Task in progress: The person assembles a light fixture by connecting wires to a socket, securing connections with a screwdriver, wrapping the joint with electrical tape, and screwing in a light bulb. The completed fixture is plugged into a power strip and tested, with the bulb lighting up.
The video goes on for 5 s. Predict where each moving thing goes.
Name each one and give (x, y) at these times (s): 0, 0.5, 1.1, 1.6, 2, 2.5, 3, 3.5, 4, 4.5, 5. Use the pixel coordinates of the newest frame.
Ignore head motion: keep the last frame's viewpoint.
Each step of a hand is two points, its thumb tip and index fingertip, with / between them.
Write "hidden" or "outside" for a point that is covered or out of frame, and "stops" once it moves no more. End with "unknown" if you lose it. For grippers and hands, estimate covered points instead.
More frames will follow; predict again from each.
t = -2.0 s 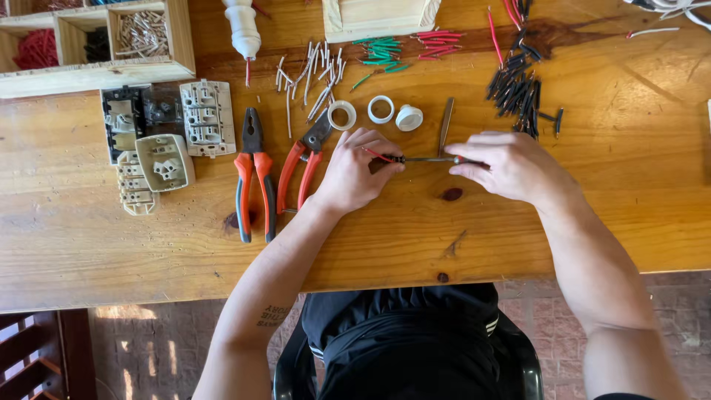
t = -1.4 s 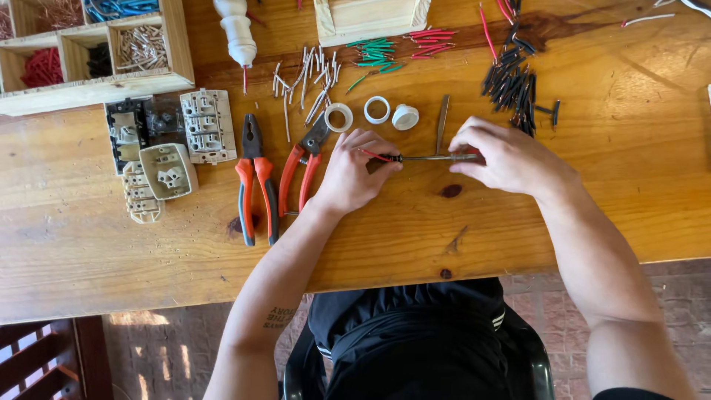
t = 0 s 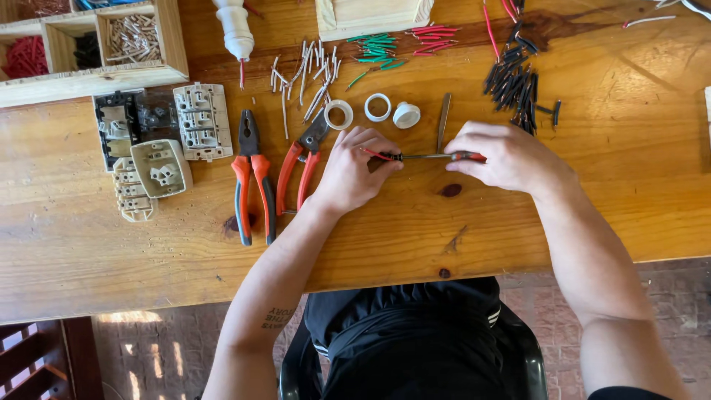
red-handled screwdriver: (449, 156) (466, 156) (479, 116) (449, 140) stops
short white wire piece: hidden hidden hidden hidden hidden hidden hidden (281, 59) (385, 95) (422, 141) (441, 195)
left hand: (400, 164)/(397, 153) (398, 167)/(397, 154) (402, 170)/(397, 153) (410, 180)/(398, 155) (407, 175)/(397, 154) (403, 169)/(392, 151) (402, 167)/(393, 149) (403, 169)/(394, 148) (405, 172)/(397, 149) (377, 176)/(376, 142) (416, 229)/(411, 221)
right hand: (449, 168)/(445, 151) (456, 160)/(455, 153) (460, 141)/(466, 118) (478, 144)/(496, 100) (397, 94)/(390, 81) (298, 82)/(293, 81) (292, 80)/(295, 78) (285, 54)/(278, 55) (381, 84)/(374, 68) (427, 128)/(433, 123) (449, 191)/(466, 184)

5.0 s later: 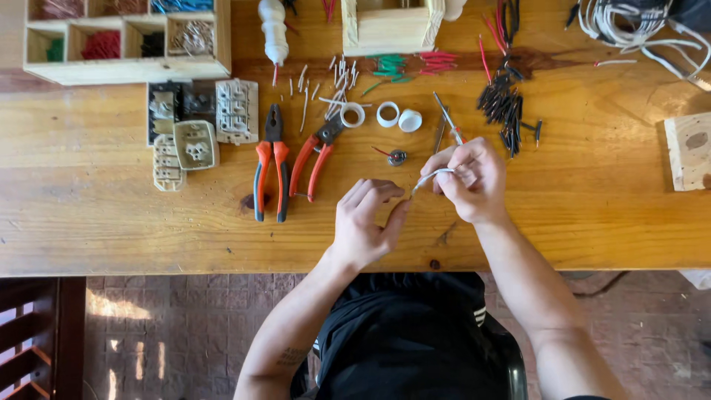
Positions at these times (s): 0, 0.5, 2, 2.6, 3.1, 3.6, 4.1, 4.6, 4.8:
short white wire piece: (431, 176) (418, 192) (407, 153) (404, 151) (403, 152) (396, 152) stops
left hand: (408, 201)/(404, 191) (399, 206)/(397, 208) (392, 158)/(392, 161) (385, 157)/(385, 159) (384, 160)/(384, 157) (374, 155)/(372, 152) stops
right hand: (438, 173)/(452, 168) (427, 193)/(435, 190) (414, 143)/(412, 144) (419, 140)/(415, 141) (419, 142)/(420, 144) (420, 148)/(420, 148) (423, 151)/(425, 153) stops

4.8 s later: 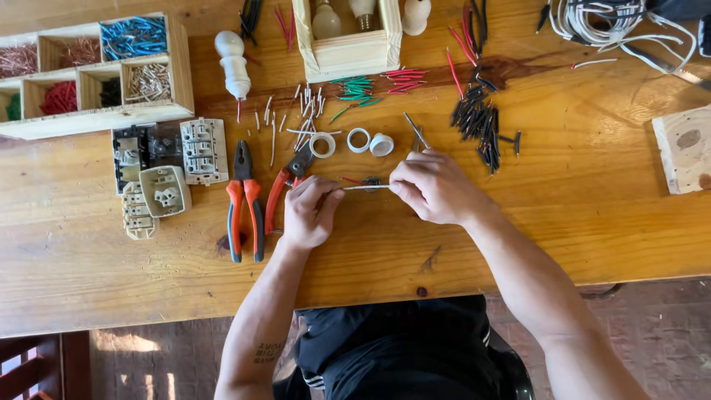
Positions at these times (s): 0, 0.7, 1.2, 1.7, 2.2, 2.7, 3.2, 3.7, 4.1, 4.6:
short white wire piece: (368, 188) (380, 206) (386, 205) (376, 202) (373, 183) (385, 184) (387, 187) (383, 179) (414, 164) (396, 168)
left hand: (341, 190)/(340, 190) (364, 209)/(371, 209) (376, 207)/(375, 209) (374, 212)/(371, 170) (352, 197)/(352, 187) (376, 185)/(378, 178) (374, 180)/(380, 182) (367, 169)/(375, 170) (323, 176)/(326, 178) (383, 197)/(374, 168)
right hand: (391, 183)/(397, 188) (385, 203)/(384, 205) (391, 202)/(389, 200) (383, 196)/(383, 204) (388, 176)/(382, 176) (387, 189)/(386, 185) (386, 186)/(393, 188) (389, 185)/(395, 192) (400, 173)/(398, 171) (388, 174)/(385, 168)

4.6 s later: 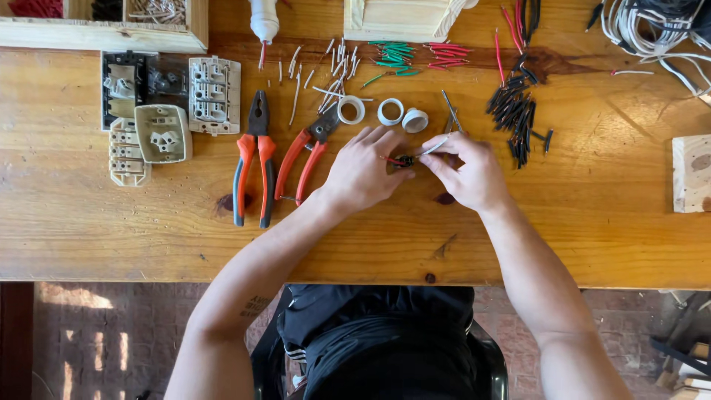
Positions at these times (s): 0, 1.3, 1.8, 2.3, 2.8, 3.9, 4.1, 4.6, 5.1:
red-handled screwdriver: (457, 120) (457, 120) (457, 120) (457, 120) (457, 120) (457, 120) (463, 139) (468, 167) (462, 165)
short white wire piece: (433, 148) (421, 153) (419, 154) (419, 154) (415, 161) (409, 161) (409, 162) (410, 170) (409, 171)
left hand: (409, 177)/(404, 145) (405, 173)/(402, 153) (404, 172)/(401, 153) (404, 172)/(401, 153) (404, 173)/(402, 154) (407, 175)/(408, 153) (411, 174)/(412, 157) (411, 172)/(412, 166) (410, 171)/(411, 165)
right hand: (423, 153)/(422, 145) (415, 158)/(413, 157) (416, 156)/(418, 159) (414, 160)/(417, 159) (416, 163)/(415, 158) (475, 163)/(482, 148) (468, 167)/(479, 147) (495, 170)/(483, 161) (481, 168)/(470, 159)

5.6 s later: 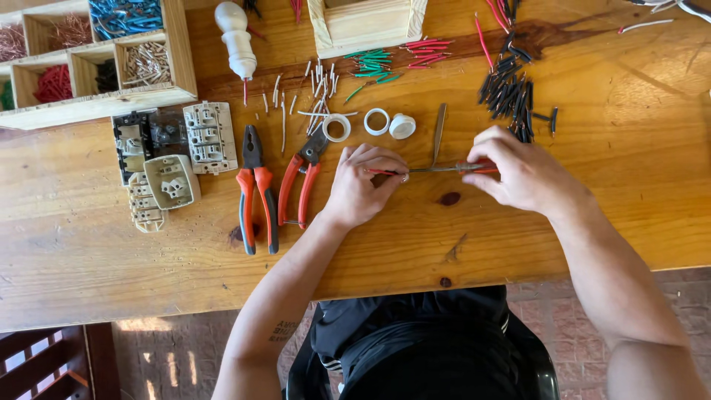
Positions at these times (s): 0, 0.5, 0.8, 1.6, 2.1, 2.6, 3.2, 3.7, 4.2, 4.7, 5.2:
red-handled screwdriver: (458, 168) (459, 164) (458, 162) (460, 166) (460, 167) (457, 167) (446, 166) (442, 167) (441, 170) (432, 171) (459, 178)
right hand: (467, 175)/(470, 158) (467, 166)/(463, 157) (463, 169)/(460, 158) (469, 177)/(468, 159) (469, 164)/(466, 170) (457, 175)/(464, 162) (445, 173)/(442, 150) (445, 170)/(447, 162) (426, 180)/(446, 173) (430, 170)/(430, 170) (415, 171)/(424, 181)

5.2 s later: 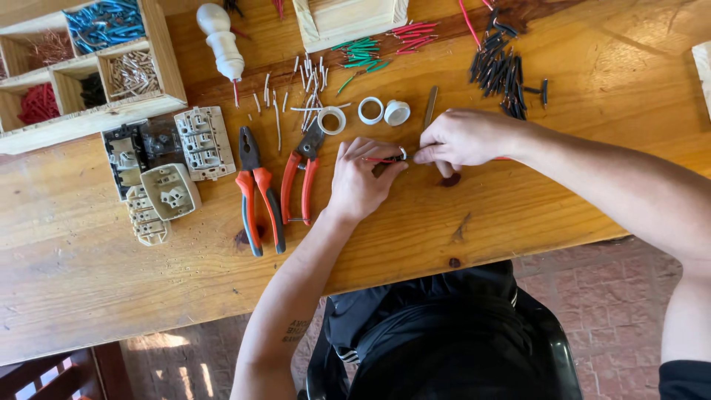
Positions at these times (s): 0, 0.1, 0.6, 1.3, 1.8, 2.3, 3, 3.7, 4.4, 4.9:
red-handled screwdriver: (458, 159) (458, 159) (503, 125) (451, 143) (435, 142) (441, 144) (439, 142) (441, 148) (425, 151) (429, 150)
small socket core with red wire: (394, 159) (396, 158) (394, 158) (384, 156) stops
short white wire piece: (403, 153) (405, 154) (402, 153) (391, 161) (391, 149) (392, 145) stops
left hand: (404, 164)/(402, 153) (404, 164)/(402, 153) (404, 164)/(400, 154) (388, 157)/(392, 149) stops
right hand: (414, 157)/(423, 166) (417, 160)/(427, 172) (488, 106)/(485, 107) (445, 150)/(434, 133) (443, 147)/(433, 137) (451, 149)/(446, 135) (440, 147)/(439, 137) (435, 147)/(450, 153) (427, 148)/(439, 153) (417, 155)/(442, 168)

